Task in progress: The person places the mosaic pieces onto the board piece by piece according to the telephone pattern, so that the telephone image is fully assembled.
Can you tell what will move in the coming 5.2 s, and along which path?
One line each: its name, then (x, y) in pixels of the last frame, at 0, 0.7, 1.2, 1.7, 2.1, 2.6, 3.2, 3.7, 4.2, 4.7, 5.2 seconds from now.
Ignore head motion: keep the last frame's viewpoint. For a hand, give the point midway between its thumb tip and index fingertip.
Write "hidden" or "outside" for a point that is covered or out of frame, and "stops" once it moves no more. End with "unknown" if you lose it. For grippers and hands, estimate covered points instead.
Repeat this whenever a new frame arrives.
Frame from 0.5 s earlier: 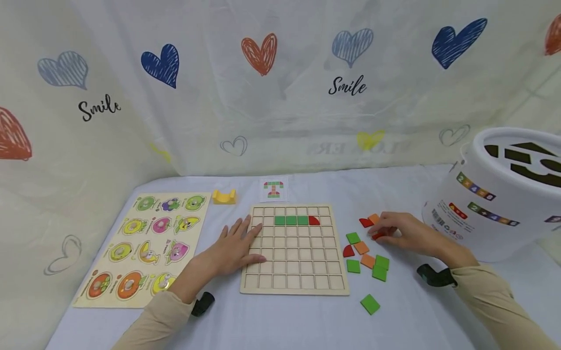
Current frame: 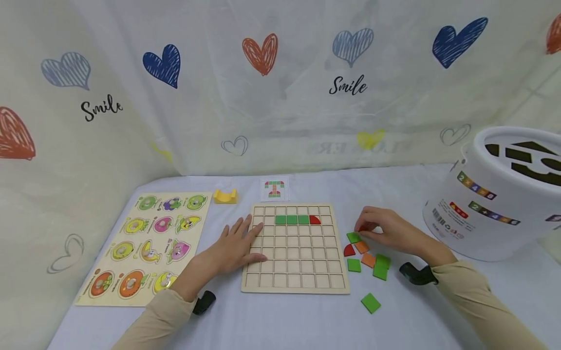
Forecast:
red quarter-circle tile: (347, 230) (304, 224) (273, 219) stops
right hand: (366, 237) (311, 230) (280, 224) (275, 219) (275, 220) (274, 219) (274, 221) (273, 223) (284, 223) (347, 223) (365, 238)

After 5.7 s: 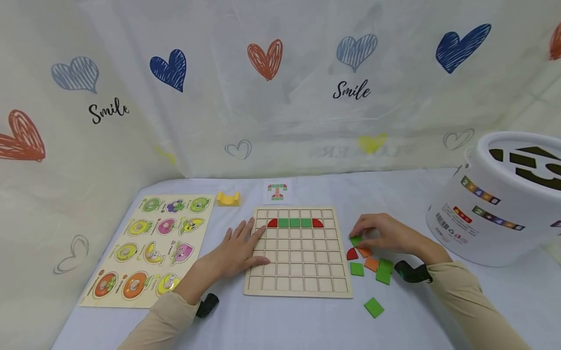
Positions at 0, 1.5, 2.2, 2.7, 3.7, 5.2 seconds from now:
green square tile: (356, 240) (342, 226) (319, 233) stops
right hand: (362, 245) (351, 230) (326, 232) (327, 232) (326, 235) (359, 276)

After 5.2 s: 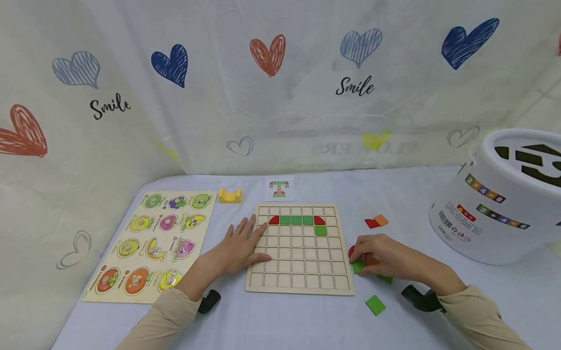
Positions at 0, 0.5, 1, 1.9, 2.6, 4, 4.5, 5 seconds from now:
green square tile: (358, 266) (358, 266) (360, 268) (313, 241) (276, 231) stops
right hand: (361, 273) (363, 274) (366, 273) (320, 242) (281, 229) (280, 230) (287, 230) (345, 224)

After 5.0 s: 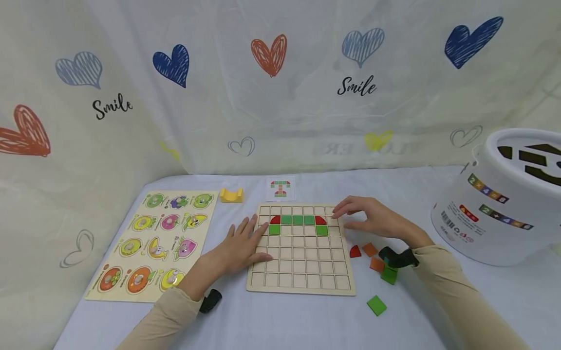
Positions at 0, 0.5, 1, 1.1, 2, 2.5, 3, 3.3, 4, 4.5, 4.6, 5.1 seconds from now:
orange square tile: (382, 220) (382, 220) (381, 222) (381, 222) (385, 223) (382, 220) (338, 212) (311, 222) (298, 230) stops
right hand: (346, 224) (387, 226) (388, 225) (388, 225) (392, 225) (387, 220) (344, 213) (315, 222) (303, 229) stops

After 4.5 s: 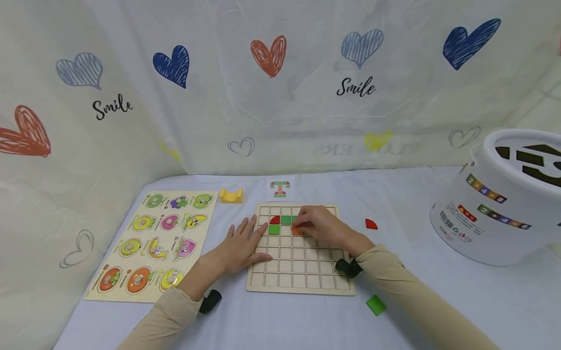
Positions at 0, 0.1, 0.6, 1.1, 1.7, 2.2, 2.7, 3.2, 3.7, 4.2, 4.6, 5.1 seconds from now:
orange square tile: hidden hidden hidden hidden hidden (372, 248) (377, 247) (377, 247) (377, 250) (349, 233) (313, 234) (298, 239)
right hand: (303, 231) (303, 231) (303, 232) (307, 234) (357, 249) (374, 254) (382, 251) (380, 251) (382, 252) (355, 236) (320, 236) (304, 239)

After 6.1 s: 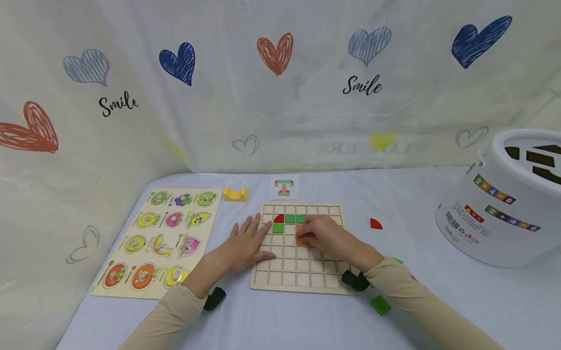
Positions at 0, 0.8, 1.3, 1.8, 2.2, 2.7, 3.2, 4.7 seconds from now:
orange square tile: (381, 265) (381, 265) (381, 265) (381, 265) (380, 263) (379, 259) (359, 251) (302, 251)
right hand: (308, 241) (313, 243) (353, 258) (383, 271) (382, 268) (382, 264) (366, 254) (307, 251)

